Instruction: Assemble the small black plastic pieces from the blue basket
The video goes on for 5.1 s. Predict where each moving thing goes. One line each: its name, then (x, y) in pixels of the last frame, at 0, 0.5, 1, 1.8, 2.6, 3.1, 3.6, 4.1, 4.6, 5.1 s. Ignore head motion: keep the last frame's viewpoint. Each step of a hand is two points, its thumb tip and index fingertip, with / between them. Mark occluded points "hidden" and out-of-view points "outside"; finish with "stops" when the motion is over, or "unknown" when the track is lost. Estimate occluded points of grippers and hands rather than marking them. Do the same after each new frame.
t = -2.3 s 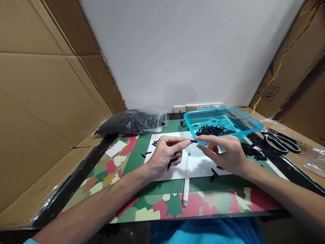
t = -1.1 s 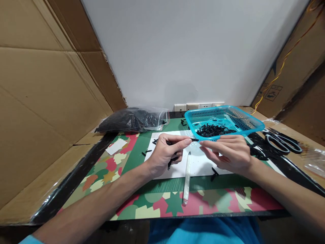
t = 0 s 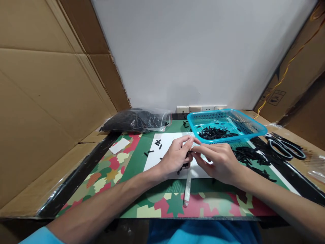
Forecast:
left hand: (195, 137)/(201, 144) (194, 137)/(190, 149) (194, 137)/(189, 150) (194, 140)/(192, 150) stops
right hand: (196, 153)/(191, 152) (205, 146)/(199, 145) (204, 146)/(200, 145) (206, 144)/(204, 145) stops

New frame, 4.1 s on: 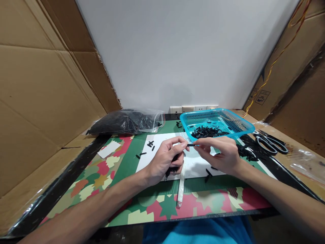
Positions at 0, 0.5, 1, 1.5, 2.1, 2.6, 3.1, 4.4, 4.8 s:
small black plastic piece: (191, 145) (191, 145) (191, 145) (191, 146) (191, 146) (191, 146) (204, 128) hidden hidden
right hand: (199, 147)/(195, 146) (200, 146)/(195, 147) (199, 146)/(196, 148) (199, 147)/(195, 148) (199, 147)/(197, 148) (198, 148)/(197, 148) (204, 129)/(204, 128) (199, 147)/(195, 147) (199, 147)/(195, 146)

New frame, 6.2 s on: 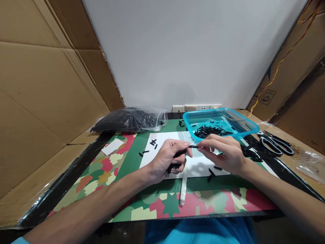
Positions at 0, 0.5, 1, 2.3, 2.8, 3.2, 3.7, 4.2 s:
small black plastic piece: (193, 146) (193, 146) (194, 146) (194, 146) (194, 147) (195, 147) (199, 154) (197, 148)
bunch of black plastic pieces: (174, 164) (174, 164) (174, 164) (175, 164) (176, 166) (176, 168) (176, 175) (175, 170)
left hand: (190, 142)/(190, 156) (189, 143)/(190, 156) (190, 143)/(190, 155) (190, 144)/(190, 155) (193, 144)/(192, 156) (195, 144)/(193, 158) (199, 152)/(190, 166) (194, 146)/(189, 160)
right hand: (200, 148)/(199, 148) (201, 148)/(199, 148) (201, 148)/(199, 147) (203, 147)/(198, 147) (201, 147)/(197, 147) (205, 147)/(200, 149) (205, 150)/(202, 153) (208, 147)/(204, 149)

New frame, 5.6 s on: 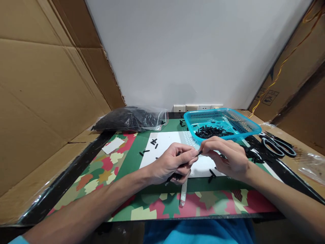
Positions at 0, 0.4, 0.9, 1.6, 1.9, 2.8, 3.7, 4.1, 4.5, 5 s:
small black plastic piece: (200, 152) (197, 150) (196, 154) (196, 155) (196, 154) (190, 147) (194, 151) (195, 153) (196, 153) (194, 150)
bunch of black plastic pieces: (177, 176) (173, 174) (172, 177) (172, 176) (173, 174) (170, 167) (172, 173) (172, 174) (174, 175) (173, 171)
left hand: (199, 152)/(188, 165) (194, 148)/(185, 162) (196, 152)/(187, 165) (196, 155)/(186, 166) (195, 152)/(186, 163) (190, 142)/(178, 156) (192, 146)/(183, 160) (192, 149)/(181, 162) (195, 150)/(181, 161) (193, 145)/(183, 158)
right hand: (206, 151)/(203, 156) (207, 149)/(203, 151) (205, 152)/(200, 154) (204, 151)/(199, 158) (204, 150)/(200, 157) (198, 155)/(195, 154) (204, 152)/(199, 155) (203, 153)/(200, 155) (204, 150)/(198, 155) (199, 146)/(197, 148)

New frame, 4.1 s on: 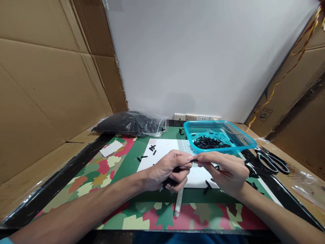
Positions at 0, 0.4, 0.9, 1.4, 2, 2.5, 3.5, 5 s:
small black plastic piece: (194, 161) (194, 161) (193, 158) (191, 156) (192, 154) (193, 155) stops
bunch of black plastic pieces: (171, 180) (173, 181) (172, 177) (171, 174) (172, 174) (174, 174) (173, 176) (178, 169)
left hand: (192, 157)/(180, 169) (194, 158)/(180, 168) (192, 152)/(182, 165) (191, 150)/(185, 163) (190, 148)/(187, 160) (191, 148)/(189, 160) (192, 152)/(191, 160) (195, 157)/(195, 160)
right hand: (201, 162)/(199, 162) (202, 159)/(197, 163) (198, 154)/(196, 156) (196, 158)/(195, 160) (196, 158)/(195, 160) (196, 159)/(196, 162) (199, 156)/(194, 152) (200, 157)/(196, 157)

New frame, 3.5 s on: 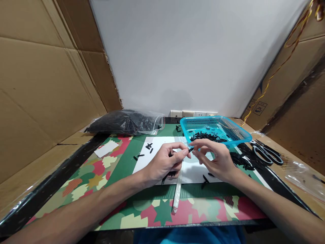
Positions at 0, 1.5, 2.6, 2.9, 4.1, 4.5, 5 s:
small black plastic piece: (191, 149) (191, 151) (192, 159) (193, 158) (191, 158) (193, 156) (191, 153)
bunch of black plastic pieces: (170, 174) (174, 167) (172, 166) stops
left hand: (188, 150)/(187, 158) (191, 155)/(191, 157) (185, 163)/(193, 161) (187, 162)/(193, 161) (189, 161)/(192, 162) (190, 158)/(191, 160) (189, 156)/(189, 158)
right hand: (195, 153)/(191, 149) (197, 154)/(192, 154) (198, 161)/(199, 169) (200, 157)/(199, 163) (196, 160)/(195, 166) (200, 153)/(198, 156) (199, 156)/(194, 156)

